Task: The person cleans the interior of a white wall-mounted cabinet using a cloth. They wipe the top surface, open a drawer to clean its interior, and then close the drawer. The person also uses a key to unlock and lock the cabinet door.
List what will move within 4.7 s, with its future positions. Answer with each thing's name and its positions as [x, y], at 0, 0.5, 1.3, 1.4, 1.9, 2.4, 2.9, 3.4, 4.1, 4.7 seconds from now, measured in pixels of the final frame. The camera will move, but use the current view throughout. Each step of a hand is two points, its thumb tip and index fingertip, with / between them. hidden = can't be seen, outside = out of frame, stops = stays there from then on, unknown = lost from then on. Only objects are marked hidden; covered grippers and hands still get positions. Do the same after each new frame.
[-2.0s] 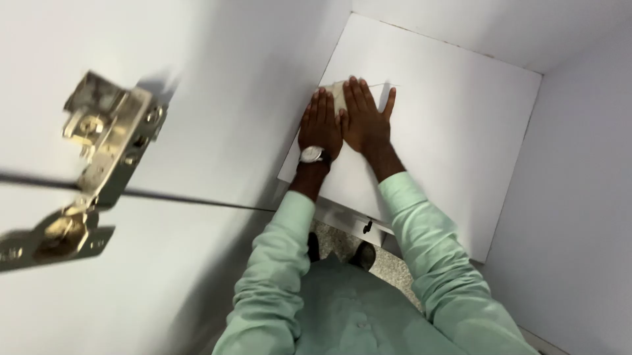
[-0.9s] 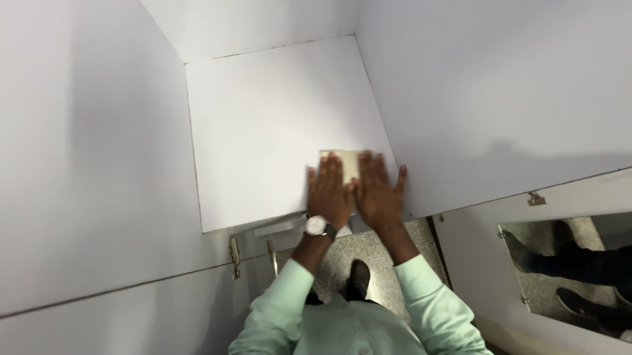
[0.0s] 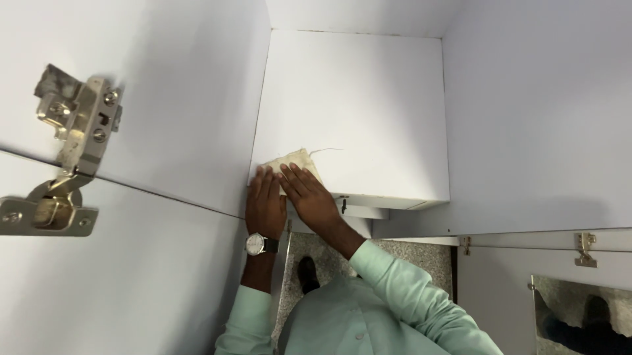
small beige cloth: [287, 169] [339, 173] [403, 170] [403, 166] [383, 148] [316, 177] [319, 187] [344, 192] [355, 158] [378, 168]
left hand: [282, 196]/[276, 177] [329, 194]/[330, 177] [395, 186]/[398, 170] [392, 182]/[397, 165] [378, 166]/[374, 144] [324, 200]/[300, 170] [321, 204]/[314, 185] [330, 191]/[328, 172] [332, 165]/[340, 151] [363, 162]/[368, 149]
right hand: [295, 193]/[279, 173] [343, 200]/[339, 177] [401, 182]/[413, 168] [403, 175]/[420, 159] [385, 158]/[395, 138] [323, 184]/[320, 163] [326, 207]/[325, 184] [364, 187]/[364, 176] [383, 170]/[379, 165] [401, 170]/[403, 162]

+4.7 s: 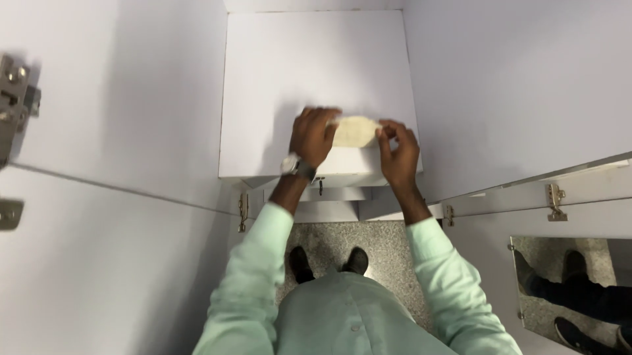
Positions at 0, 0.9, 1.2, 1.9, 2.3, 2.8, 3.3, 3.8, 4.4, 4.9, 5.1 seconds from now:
small beige cloth: [355, 132] [330, 118] stops
key with black head: [321, 185] [299, 184] [302, 183] [306, 173] [303, 175] [307, 176] [298, 178] [305, 173] stops
left hand: [338, 126]/[342, 113] [296, 185]/[295, 184] [300, 185]/[300, 184] [307, 175]/[306, 172] [298, 172]/[306, 174] [304, 170]/[311, 170] [298, 178]/[302, 172] [265, 168]/[268, 170] [221, 172]/[238, 173] [222, 168]/[239, 165] [224, 168]/[235, 166]
right hand: [378, 131]/[380, 123] [303, 182]/[298, 186] [303, 183]/[302, 185] [310, 173]/[310, 175] [300, 169]/[308, 175] [302, 167]/[307, 174] [298, 172]/[301, 177] [348, 166]/[332, 174] [396, 165]/[369, 167] [399, 162]/[372, 162] [401, 162]/[376, 158]

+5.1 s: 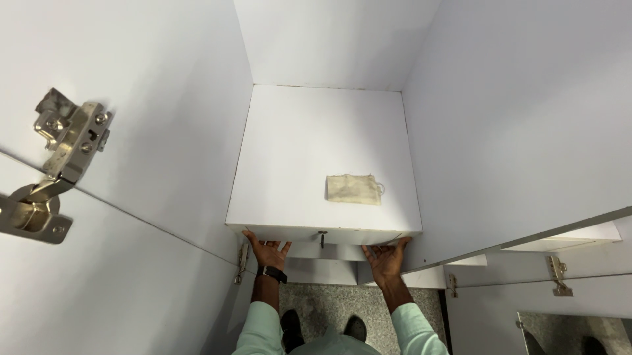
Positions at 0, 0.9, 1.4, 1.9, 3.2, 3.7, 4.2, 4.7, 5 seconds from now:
white drawer: [324, 238] [324, 238] [324, 238] [324, 238] [271, 297] [262, 353] outside outside outside
key with black head: [322, 241] [316, 240] [304, 241] outside outside outside outside outside hidden
left hand: [245, 231]/[253, 231] [316, 236]/[315, 235] [306, 248]/[306, 238] [263, 240]/[268, 243] [261, 279]/[247, 269] [259, 349]/[244, 338] outside outside outside
right hand: [410, 237]/[385, 233] [319, 232]/[318, 240] [304, 240]/[313, 245] [366, 238]/[365, 238] [324, 299]/[324, 291] outside/[325, 354] outside outside outside

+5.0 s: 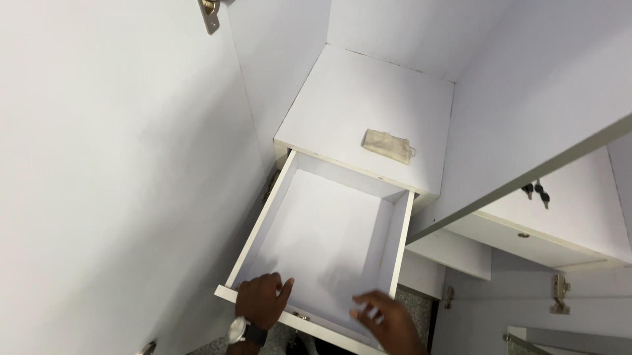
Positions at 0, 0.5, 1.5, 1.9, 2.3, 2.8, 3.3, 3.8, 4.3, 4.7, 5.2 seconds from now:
small beige cloth: [387, 146] [387, 146] [322, 166] [306, 183] [286, 236] [260, 277] [250, 325] [307, 333] outside outside [365, 326]
white drawer: [324, 242] [333, 264] stops
left hand: [289, 281]/[275, 290] [330, 217]/[320, 214] [317, 167]/[314, 157] [302, 179]/[302, 184] [282, 233]/[283, 239] [256, 279]/[258, 269] [245, 338]/[249, 323] [294, 351]/[298, 347] outside outside [371, 316]/[364, 313]
right hand: [353, 314]/[353, 302] [366, 156]/[377, 139] [310, 185]/[317, 162] [307, 190]/[306, 175] [285, 246]/[289, 228] [266, 297]/[269, 270] [251, 349]/[253, 329] outside/[301, 349] outside outside [386, 352]/[396, 341]

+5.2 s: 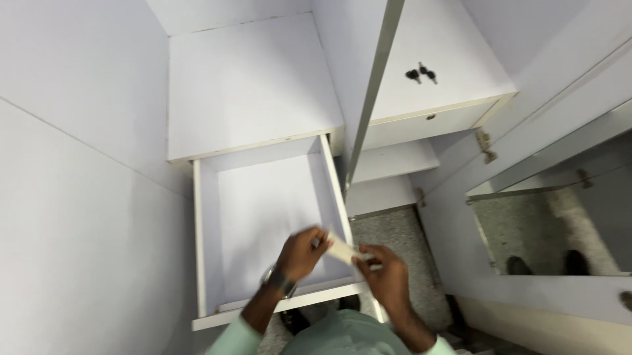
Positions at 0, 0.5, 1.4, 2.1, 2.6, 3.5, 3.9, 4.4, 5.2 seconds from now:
small beige cloth: [342, 250] [316, 137] [331, 147] [355, 195] [363, 241] [352, 263] [334, 287] [318, 306] [234, 327]
left hand: [331, 241]/[326, 242] [308, 129]/[306, 126] [322, 138]/[328, 138] [343, 186]/[344, 189] [356, 240]/[355, 239] [344, 285]/[353, 281] [331, 302]/[339, 279] [318, 318]/[313, 305] [237, 343]/[234, 336]
right hand: [356, 259]/[360, 246] [315, 166]/[319, 156] [326, 153]/[335, 149] [350, 206]/[360, 202] [359, 258]/[369, 253] [355, 289]/[365, 287] [338, 303]/[343, 293] [331, 315]/[333, 308] [244, 340]/[245, 330]

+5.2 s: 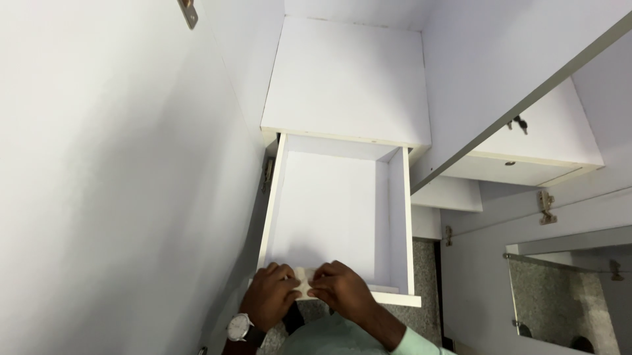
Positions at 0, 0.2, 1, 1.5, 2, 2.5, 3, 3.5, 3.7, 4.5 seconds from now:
small beige cloth: [303, 282] [302, 279] [403, 276] [297, 284] [338, 280] [375, 268] [347, 188] [342, 175] [327, 174] [355, 161]
left hand: [300, 297]/[298, 290] [296, 293]/[295, 290] [396, 289]/[395, 283] [293, 303]/[292, 297] [332, 297]/[331, 294] [367, 279]/[367, 277] [335, 197]/[341, 195] [338, 200]/[330, 180] [324, 195]/[314, 177] [351, 183]/[348, 161]
right hand: [312, 296]/[313, 287] [310, 294]/[311, 287] [409, 289]/[410, 281] [307, 302]/[306, 294] [347, 299]/[343, 291] [386, 280]/[385, 272] [358, 196]/[357, 192] [340, 194]/[340, 177] [328, 189]/[325, 175] [348, 182]/[350, 161]

